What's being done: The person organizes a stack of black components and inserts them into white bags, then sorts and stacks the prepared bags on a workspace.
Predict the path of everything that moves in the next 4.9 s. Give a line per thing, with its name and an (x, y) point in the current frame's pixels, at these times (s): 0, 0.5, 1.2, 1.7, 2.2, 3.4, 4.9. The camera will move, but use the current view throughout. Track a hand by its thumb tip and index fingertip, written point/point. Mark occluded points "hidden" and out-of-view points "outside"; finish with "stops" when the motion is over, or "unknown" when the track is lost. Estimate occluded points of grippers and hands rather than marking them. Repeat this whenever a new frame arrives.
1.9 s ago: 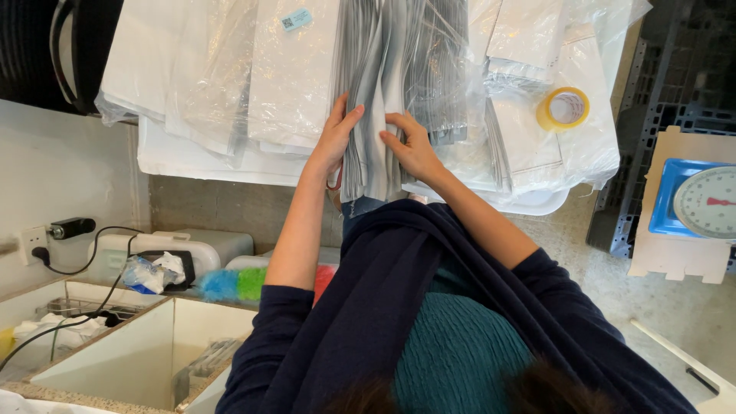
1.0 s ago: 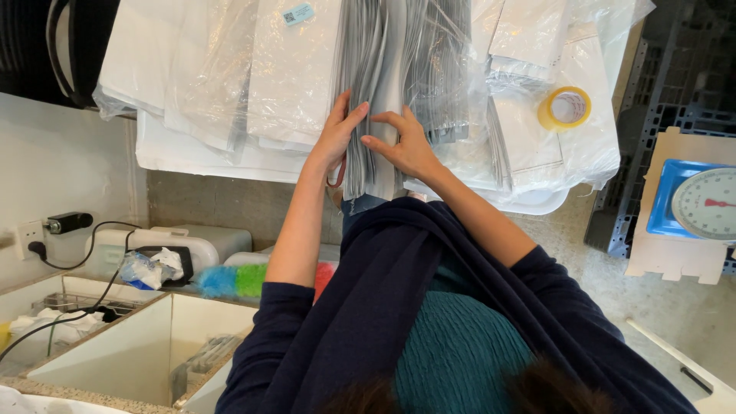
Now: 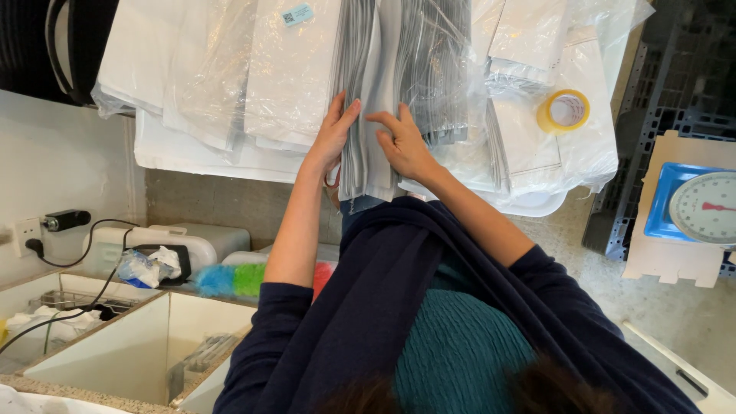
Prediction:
yellow tape roll: (563, 112) (563, 112) (563, 112) (563, 112) (563, 112) (563, 112) outside
stack of white pouches: (384, 98) (382, 97) (384, 96) (400, 88) (446, 74) (566, 143) (567, 141)
thin bunch of white pouches: (348, 98) (347, 98) (350, 97) (358, 88) (378, 86) (380, 72) (367, 82)
left hand: (353, 101)/(349, 90) (357, 102)/(349, 91) (357, 104)/(353, 91) (352, 117)/(346, 80) (356, 123)/(351, 78) (364, 111)/(353, 76) (351, 127)/(339, 93)
right hand: (383, 134)/(366, 120) (376, 131)/(372, 101) (364, 138)/(369, 117) (389, 112)/(415, 80) (460, 108)/(474, 83) (555, 155)/(564, 162) outside

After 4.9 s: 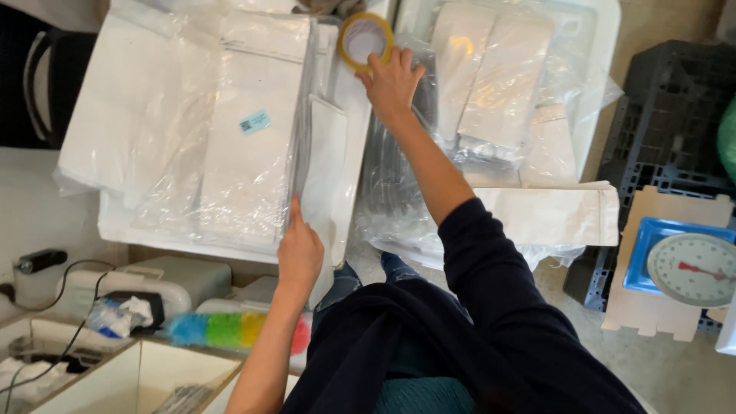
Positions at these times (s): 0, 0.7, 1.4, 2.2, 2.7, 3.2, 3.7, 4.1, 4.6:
yellow tape roll: (366, 41) (359, 65) (359, 65) (359, 65) hidden hidden hidden hidden hidden
stack of white pouches: hidden hidden (413, 158) (352, 226) (318, 215) (319, 214) stops
thin bunch of white pouches: (323, 184) (315, 186) (314, 196) (309, 213) (296, 221) (299, 219) stops
left hand: (305, 230)/(294, 195) (301, 234)/(291, 198) (303, 239)/(299, 195) (304, 237)/(307, 204) (321, 243)/(303, 209) (320, 245)/(307, 207) (322, 243)/(311, 205) (321, 239)/(311, 203) (320, 237)/(309, 203)
right hand: (361, 75)/(376, 64) (411, 201)/(426, 183) (412, 195)/(414, 196) (353, 254)/(355, 249) (318, 255)/(331, 206) (314, 273)/(332, 209) (318, 255)/(334, 204) (357, 238)/(361, 199) (321, 251)/(333, 229)

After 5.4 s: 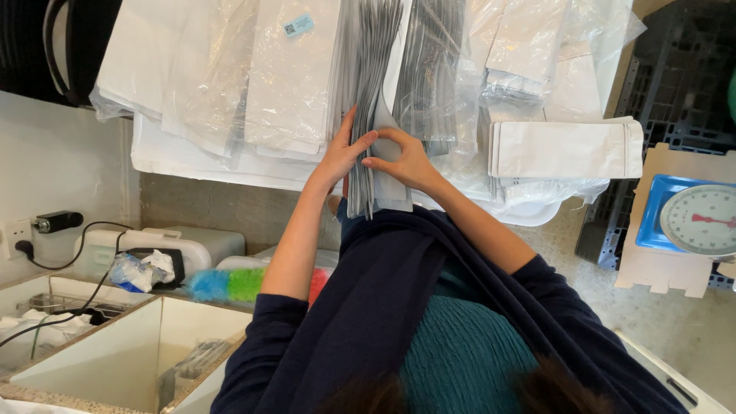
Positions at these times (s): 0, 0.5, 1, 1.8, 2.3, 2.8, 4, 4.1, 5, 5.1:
right hand: (363, 162)/(367, 135) (393, 148)/(372, 122) (368, 162)/(365, 143) (361, 156)/(364, 143) (384, 153)/(377, 140) (368, 160)/(375, 145) (361, 168)/(363, 145) (360, 172)/(364, 144) (362, 166)/(360, 152) (360, 166)/(359, 151)

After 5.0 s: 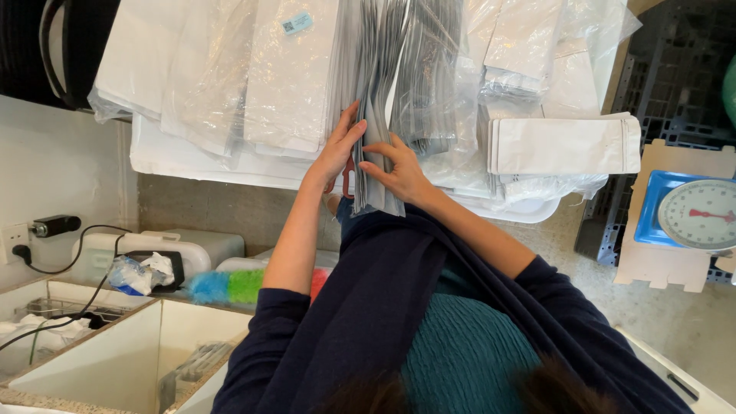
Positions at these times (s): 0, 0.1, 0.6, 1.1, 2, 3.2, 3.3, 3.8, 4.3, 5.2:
stack of white pouches: (377, 107) (377, 107) (378, 106) (369, 106) (548, 134) (562, 131) stops
stack of white pouches: hidden hidden hidden hidden hidden hidden hidden (427, 72) (431, 87) (411, 109)
thin bunch of white pouches: (355, 109) (355, 110) (355, 108) (352, 107) (361, 110) (370, 103) (368, 104) (371, 103) (364, 105) (344, 101)
left hand: (362, 122)/(358, 101) (362, 122)/(358, 100) (361, 122)/(358, 101) (363, 123)/(356, 100) (347, 134)/(335, 118) (355, 125)/(344, 110) (352, 125)/(341, 110) (351, 129)/(347, 113) (347, 130)/(341, 117) (335, 120)/(333, 91)
right hand: (364, 163)/(362, 149) (362, 163)/(361, 148) (383, 160)/(379, 113) (362, 155)/(389, 107) (571, 159)/(580, 142) (561, 133)/(561, 125) (495, 161)/(487, 154) (418, 104)/(436, 92) (430, 133)/(434, 135) (413, 159)/(432, 168)

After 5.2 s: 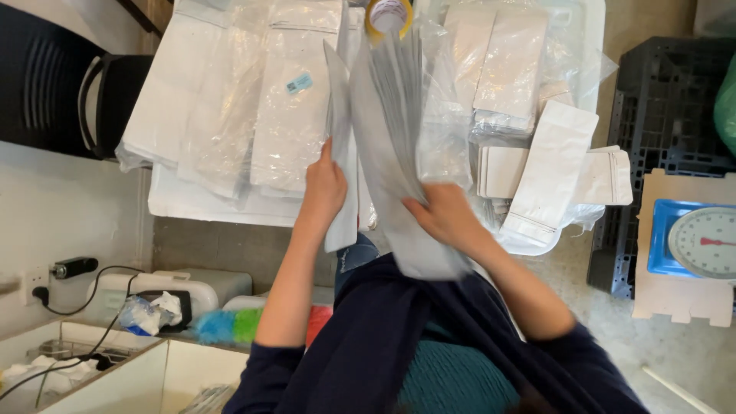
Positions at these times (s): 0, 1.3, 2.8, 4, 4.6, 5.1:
stack of white pouches: (400, 155) (362, 144) stops
left hand: (332, 167)/(331, 141) (360, 180)/(341, 147) (363, 176)/(341, 144) (362, 177)/(340, 146) (363, 176)/(341, 143) (356, 184)/(337, 148)
right hand: (404, 200)/(423, 207) (362, 194)/(367, 154) (359, 201)/(363, 172) (379, 193)/(366, 169) (369, 195)/(362, 177) (362, 211)/(358, 180)

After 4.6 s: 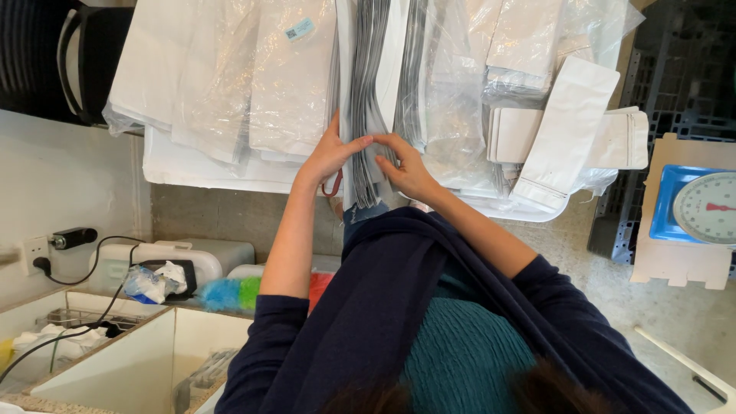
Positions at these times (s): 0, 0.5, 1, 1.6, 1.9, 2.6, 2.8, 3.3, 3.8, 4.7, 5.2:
left hand: (371, 137)/(346, 102) (362, 146)/(341, 107) (362, 145)/(342, 107) (361, 145)/(340, 107) (362, 144)/(340, 107) (365, 143)/(342, 105) (372, 141)/(348, 102) (363, 144)/(339, 107) (363, 143)/(342, 107) (365, 143)/(341, 107) (353, 142)/(341, 106)
right hand: (376, 158)/(369, 137) (369, 174)/(365, 141) (368, 177)/(364, 140) (384, 161)/(366, 137) (364, 178)/(362, 141) (360, 162)/(366, 154) (360, 160)/(364, 151) (375, 158)/(374, 146) (362, 161)/(368, 151) (365, 163)/(365, 146) (370, 127)/(390, 85)

